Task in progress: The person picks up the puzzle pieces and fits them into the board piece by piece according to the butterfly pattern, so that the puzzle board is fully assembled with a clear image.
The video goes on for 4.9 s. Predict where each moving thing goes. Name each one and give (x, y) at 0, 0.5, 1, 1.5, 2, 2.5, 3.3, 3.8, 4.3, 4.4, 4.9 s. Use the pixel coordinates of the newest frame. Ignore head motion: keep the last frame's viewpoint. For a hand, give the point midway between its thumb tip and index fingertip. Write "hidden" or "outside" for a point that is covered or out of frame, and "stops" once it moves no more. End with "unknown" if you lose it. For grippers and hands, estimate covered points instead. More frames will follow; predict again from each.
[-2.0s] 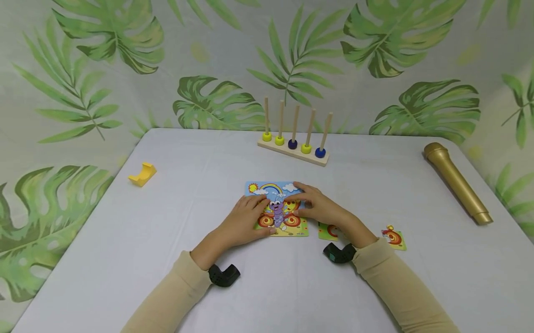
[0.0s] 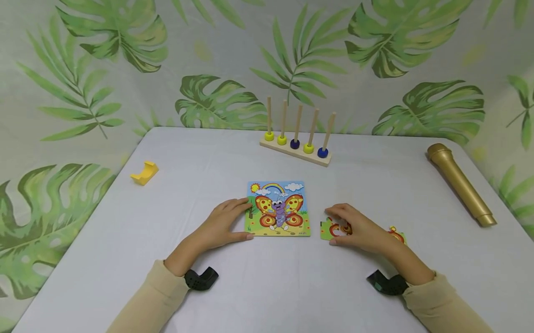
green corner puzzle piece: (330, 230) (332, 231) (325, 225) (267, 221) (257, 223) stops
right hand: (328, 225) (330, 233) (324, 226) (275, 220) (261, 222) (261, 218) (262, 217) (289, 209) (344, 220) (347, 223) (352, 233)

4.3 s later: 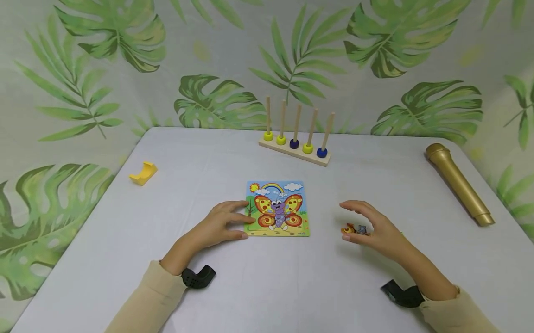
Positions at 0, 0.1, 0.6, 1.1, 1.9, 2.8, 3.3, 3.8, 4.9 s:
purple butterfly body puzzle piece: (357, 230) (357, 230) (357, 233) (352, 230) (283, 220) (278, 220) stops
right hand: (343, 220) (346, 223) (351, 233) (346, 230) (280, 221) (272, 223) (281, 220) (286, 216) (393, 230)

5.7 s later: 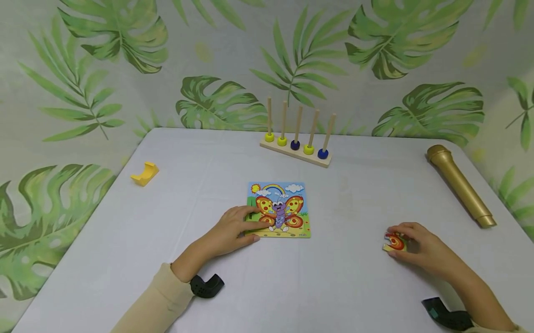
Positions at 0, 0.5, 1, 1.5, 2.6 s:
red wing corner puzzle piece: (395, 242) (351, 221) (301, 222) (296, 223) (299, 227)
left hand: (267, 231) (268, 230) (267, 230) (281, 233) (261, 211)
right hand: (390, 240) (349, 223) (298, 223) (293, 223) (300, 215)

